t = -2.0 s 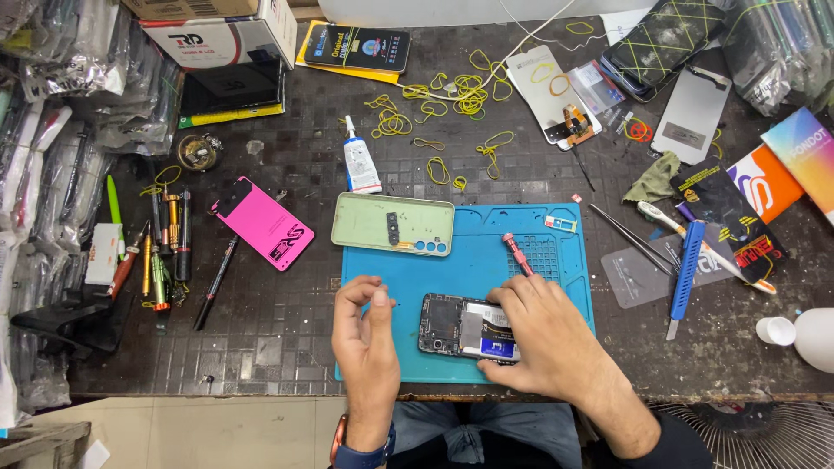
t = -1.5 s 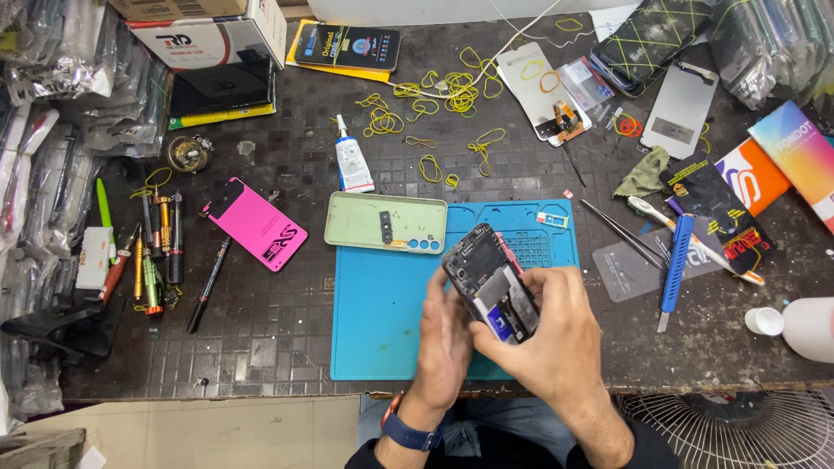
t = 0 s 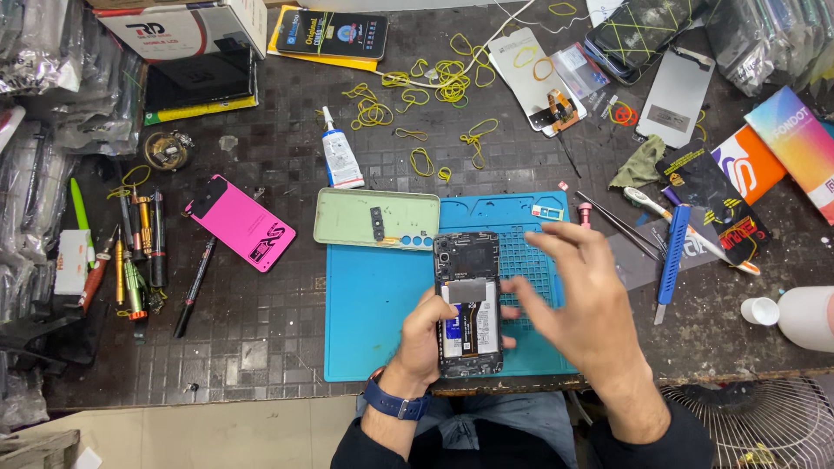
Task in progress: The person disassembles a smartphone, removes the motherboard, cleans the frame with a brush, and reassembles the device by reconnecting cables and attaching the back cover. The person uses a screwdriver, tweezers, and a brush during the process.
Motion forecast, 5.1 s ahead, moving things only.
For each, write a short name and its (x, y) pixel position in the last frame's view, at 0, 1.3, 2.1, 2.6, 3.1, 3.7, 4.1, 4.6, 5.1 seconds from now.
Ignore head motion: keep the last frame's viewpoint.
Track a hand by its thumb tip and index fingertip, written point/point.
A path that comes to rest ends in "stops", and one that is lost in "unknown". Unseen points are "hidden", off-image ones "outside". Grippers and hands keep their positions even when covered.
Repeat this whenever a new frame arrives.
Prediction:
opened black smartphone: (468, 305) (476, 314) (482, 325) (478, 328) (481, 330) (482, 330) (477, 324) (474, 327) (476, 333)
black motherboard cover: (467, 261) (480, 266) (482, 275) (478, 275) (489, 279) (489, 279) (479, 277) (479, 284) (481, 290)
left hand: (454, 303)/(497, 274) (467, 312)/(504, 293) (470, 339)/(507, 297) (461, 347)/(504, 303) (471, 343)/(505, 310) (475, 340)/(506, 313) (460, 345)/(507, 299) (462, 317)/(502, 290) (467, 332)/(511, 294)
right hand: (521, 283)/(535, 240) (502, 297)/(493, 243) (487, 328)/(482, 250) (496, 305)/(504, 290) (490, 306)/(489, 245) (496, 305)/(495, 248) (492, 311)/(486, 258) (507, 319)/(523, 287) (532, 311)/(542, 284)

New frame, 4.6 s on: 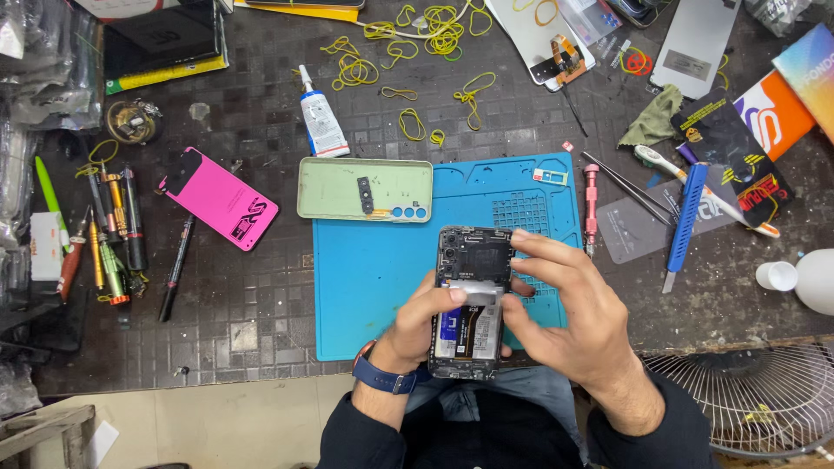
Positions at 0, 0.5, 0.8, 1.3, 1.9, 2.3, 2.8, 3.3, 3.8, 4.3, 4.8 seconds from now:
opened black smartphone: (469, 304) (472, 309) (471, 310) (475, 310) (471, 343) (476, 343) (460, 339) (453, 333) (451, 327) (459, 339) (464, 326)
blue utility knife: (687, 221) (687, 221) (687, 221) (681, 221) (788, 315) (714, 345) (684, 323) (678, 307) (686, 310) (667, 309) (594, 378)
left hand: (456, 293)/(500, 260) (462, 310)/(509, 265) (467, 313)/(510, 259) (473, 318)/(513, 261) (379, 360)/(525, 329) (426, 342)/(515, 330) (408, 338)/(501, 329) (399, 333)/(495, 327) (367, 317)/(500, 321) (409, 311)/(499, 321) (420, 303)/(507, 314)
right hand: (504, 294)/(522, 261) (532, 285)/(543, 256) (617, 242)/(638, 227) (663, 263)/(697, 252) (697, 298)/(724, 301) (562, 347)/(586, 334) (556, 321)/(563, 309) (576, 294)/(553, 281) (557, 314)/(575, 309) (523, 332)/(543, 323) (503, 328)/(534, 329)

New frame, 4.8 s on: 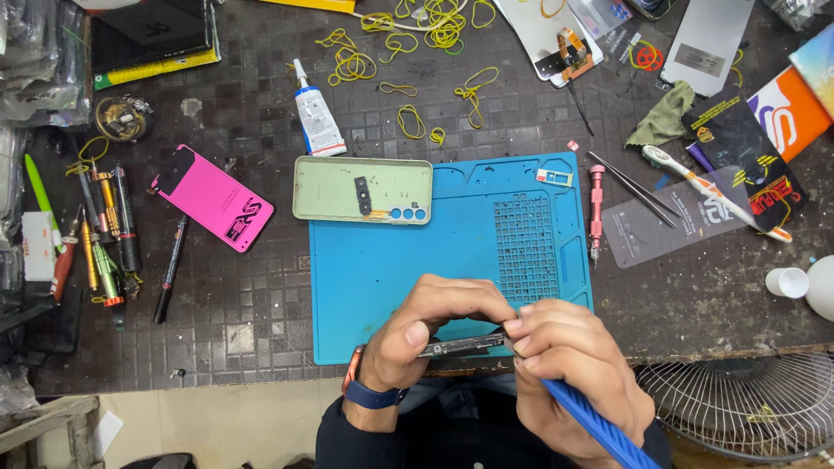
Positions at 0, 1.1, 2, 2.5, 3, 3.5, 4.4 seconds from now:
opened black smartphone: (464, 345) (467, 334) (449, 325) (454, 341) (463, 347) stops
blue utility knife: (602, 427) (622, 224) (576, 192) (672, 326) (692, 376) (682, 353) (662, 380)
black motherboard cover: hidden (465, 344) (436, 303) hidden hidden hidden hidden
left hand: (418, 327)/(510, 328) (411, 315)/(499, 324) (385, 272)/(476, 265) (407, 327)/(492, 325) (416, 335)/(497, 330) stops
right hand: (505, 347)/(538, 351) (519, 308)/(516, 303) (486, 253)/(489, 242) (533, 314)/(540, 294) (564, 337)/(563, 328) (550, 342)/(561, 330) (506, 343)/(520, 330)

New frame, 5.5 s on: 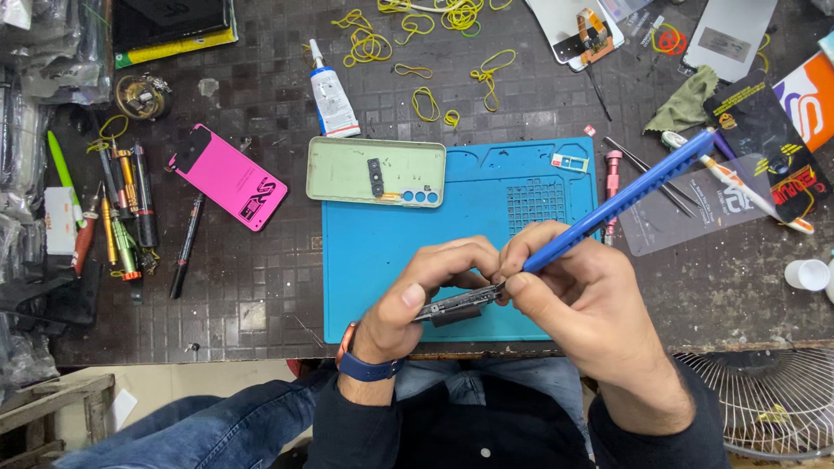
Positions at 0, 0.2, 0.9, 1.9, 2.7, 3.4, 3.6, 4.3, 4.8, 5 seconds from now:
opened black smartphone: (460, 304) (463, 308) (463, 306) (485, 312) (474, 304) (466, 306) (486, 286) (501, 276) stops
blue utility knife: (615, 203) (611, 196) (661, 155) stops
black motherboard cover: (457, 313) (460, 315) (460, 317) hidden (473, 311) (429, 281) hidden hidden hidden hidden
left hand: (416, 284)/(496, 288) (421, 291)/(502, 287) (419, 294)/(502, 288) (442, 318)/(519, 288) (423, 298)/(516, 281) (370, 242)/(471, 271) (378, 258)/(430, 206) (471, 282)/(446, 208) (440, 244)/(448, 244) (443, 244)/(454, 247)
right hand: (513, 285)/(511, 272) (523, 287)/(516, 276) (569, 282)/(604, 248) (501, 317)/(534, 294) (504, 306)/(521, 273) (490, 332)/(515, 292) (514, 313)/(529, 292) (525, 304)/(532, 285) (597, 246)/(600, 230) (684, 186)/(692, 173)

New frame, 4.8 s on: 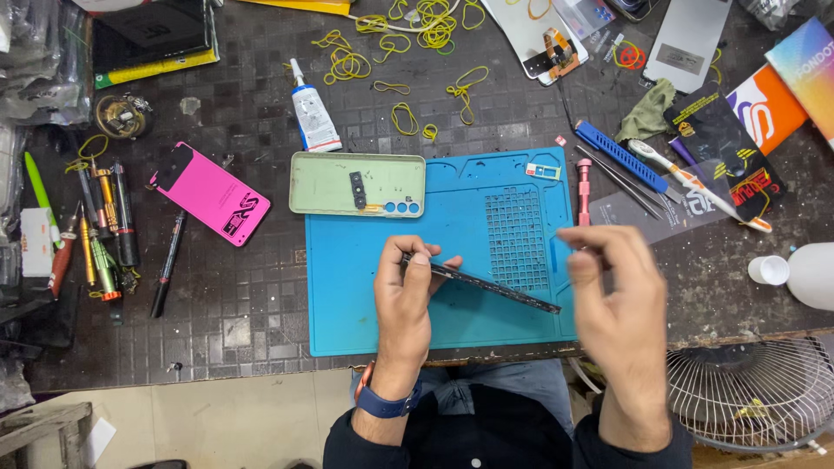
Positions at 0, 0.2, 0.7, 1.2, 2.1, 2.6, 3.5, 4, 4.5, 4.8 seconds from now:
opened black smartphone: (482, 284) (485, 285) (484, 283) (486, 282) (462, 292) (459, 292) (453, 287) (453, 281) (459, 272) (460, 271)
blue utility knife: (624, 159) (624, 159) (615, 164) (698, 135) (536, 297) (530, 305) (500, 223) (499, 212) (522, 194) (579, 214)
left hand: (421, 254)/(429, 254) (424, 254)/(435, 257) (428, 254)/(439, 257) (432, 254)/(437, 251) (426, 277)/(423, 268) (427, 277)/(424, 269) (429, 280)/(426, 265) (425, 271)/(425, 244) (427, 258)/(434, 237) (448, 267)/(400, 232)
right hand: (568, 250)/(570, 234) (644, 191)/(650, 179) (632, 183)/(644, 171) (681, 168)/(671, 147) (476, 291)/(506, 275) (461, 296)/(498, 279) (455, 271)/(468, 247) (455, 265)/(470, 233) (464, 240)/(483, 211) (504, 238)/(528, 212)

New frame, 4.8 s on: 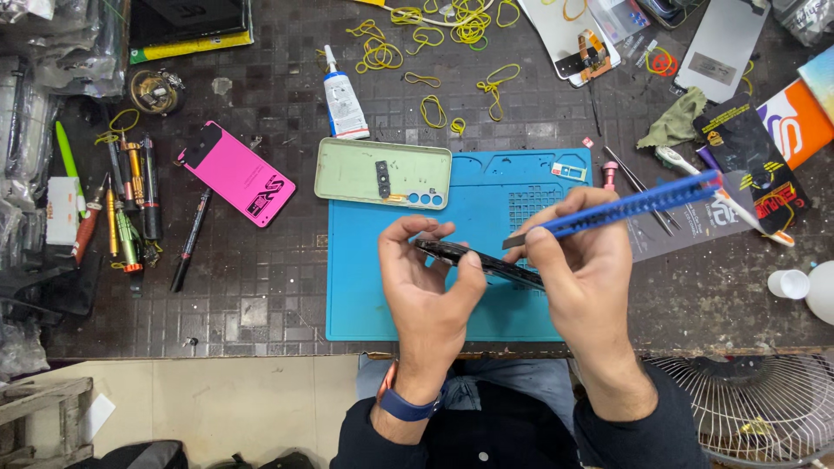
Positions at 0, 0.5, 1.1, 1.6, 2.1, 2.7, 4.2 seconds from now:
opened black smartphone: (487, 263) (519, 295) (514, 297) (471, 292) (472, 293) (475, 292) (474, 261)
blue utility knife: (623, 210) (722, 344) (729, 333) (698, 357) (620, 401) (646, 243) (732, 210)
black motherboard cover: hidden (529, 302) (553, 313) (525, 315) (525, 314) (533, 318) (490, 256)
left hand: (475, 259)/(428, 222) (577, 330)/(482, 274) (588, 341)/(521, 293) (541, 325)/(498, 304) (545, 323)/(503, 306) (545, 326)/(509, 301) (511, 293)/(505, 214)
right hand: (533, 233)/(560, 209) (590, 296)/(627, 291) (598, 299)/(646, 285) (555, 315)/(600, 305) (541, 327)/(583, 326) (570, 282)/(573, 255) (685, 238)/(727, 220)

